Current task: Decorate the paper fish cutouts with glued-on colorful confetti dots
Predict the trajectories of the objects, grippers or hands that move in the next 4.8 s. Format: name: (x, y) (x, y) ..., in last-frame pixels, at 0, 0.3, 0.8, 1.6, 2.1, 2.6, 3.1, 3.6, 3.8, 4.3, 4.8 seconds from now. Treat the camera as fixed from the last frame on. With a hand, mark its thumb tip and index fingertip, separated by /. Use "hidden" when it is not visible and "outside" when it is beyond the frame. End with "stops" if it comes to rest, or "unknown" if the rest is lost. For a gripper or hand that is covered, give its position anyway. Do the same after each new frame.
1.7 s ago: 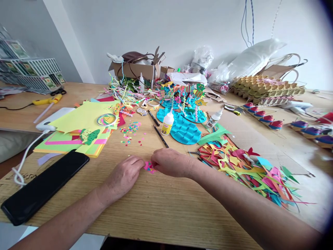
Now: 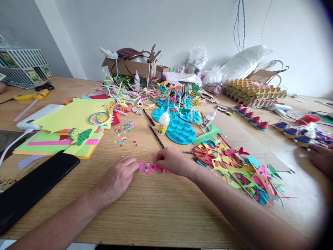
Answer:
pink paper fish with confetti dots: (147, 167) (147, 167) (148, 168) (151, 168) (153, 167) (153, 166) (154, 168) (156, 166) (156, 166) (155, 167) (151, 167)
left hand: (132, 168)/(140, 172) (133, 168)/(141, 172) (141, 169)/(146, 168) (158, 174)/(155, 182) (155, 176)/(150, 179) (154, 174)/(152, 178) (147, 169)/(151, 173) (151, 170)/(149, 177) (152, 171)/(152, 175) (150, 170)/(155, 174) (146, 173)/(152, 175)
right hand: (159, 164)/(158, 168) (160, 162)/(158, 166) (160, 166)/(159, 171) (160, 183)/(157, 185) (157, 171)/(156, 176) (155, 176)/(156, 180) (155, 172)/(161, 180) (155, 172)/(159, 176) (156, 171)/(159, 176) (162, 172)/(158, 175) (156, 173)/(155, 174)

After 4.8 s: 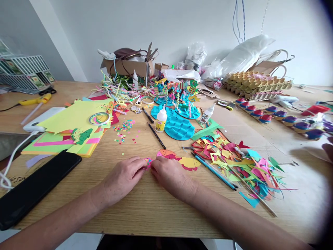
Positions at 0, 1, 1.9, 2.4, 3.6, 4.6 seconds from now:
left hand: (144, 168)/(150, 170) (153, 169)/(151, 173) (151, 168)/(154, 171) (151, 169)/(154, 168) (137, 164)/(143, 168) (136, 164)/(142, 168)

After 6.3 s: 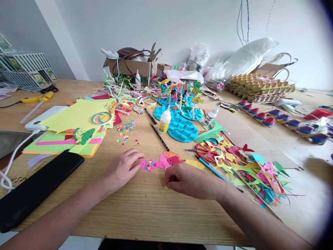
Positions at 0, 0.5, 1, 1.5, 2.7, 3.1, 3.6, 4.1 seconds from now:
pink paper fish with confetti dots: (149, 165) (150, 165) (150, 166) (149, 166) (123, 136) (73, 109) (77, 114) (80, 118)
plain pink paper fish: (164, 162) (167, 162) (165, 162) (170, 162) (169, 169) (166, 166) (163, 162) (163, 162)
left hand: (141, 162)/(145, 161) (141, 164)/(145, 163) (141, 164)/(142, 164) (140, 159)/(145, 159) (114, 134)/(112, 135) (73, 106)/(73, 110) unknown
right hand: (172, 185)/(168, 189) (169, 167)/(165, 165) (164, 164)/(163, 163) stops

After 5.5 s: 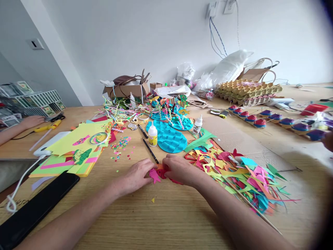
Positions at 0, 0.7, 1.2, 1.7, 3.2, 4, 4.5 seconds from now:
red paper fish: (161, 172) (132, 166) (126, 179) (126, 178) hidden (131, 177) (132, 177)
glue bottle with yellow label: (152, 135) (152, 135) (152, 135) (151, 134) (153, 168) (137, 147) (134, 155)
left hand: (155, 179)/(158, 173) (129, 165)/(129, 162) (118, 173)/(123, 170) (112, 177)/(126, 174) (150, 175)/(148, 166) (109, 170)/(123, 169) (116, 182)/(131, 179)
right hand: (166, 174)/(165, 171) (154, 171)/(153, 171) (162, 151)/(161, 147) (151, 141)/(153, 136) (152, 177)/(155, 167) (135, 155)/(141, 144) (130, 163)/(137, 153)

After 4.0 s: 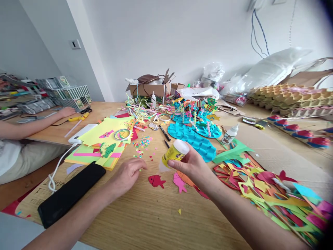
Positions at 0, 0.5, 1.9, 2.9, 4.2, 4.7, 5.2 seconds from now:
glue bottle with yellow label: (174, 153) (167, 161) (161, 166) (161, 165) (163, 165) (161, 166) (159, 166)
left hand: (135, 169)/(148, 170) (141, 183)/(156, 183) (143, 186)/(159, 185) (142, 187)/(159, 185) (148, 190)/(160, 187) stops
right hand: (168, 161)/(172, 148) (161, 167)/(166, 158) (154, 176)/(159, 164) (154, 174)/(160, 164) (155, 176)/(158, 160) (153, 176)/(159, 164) (151, 176)/(158, 166)

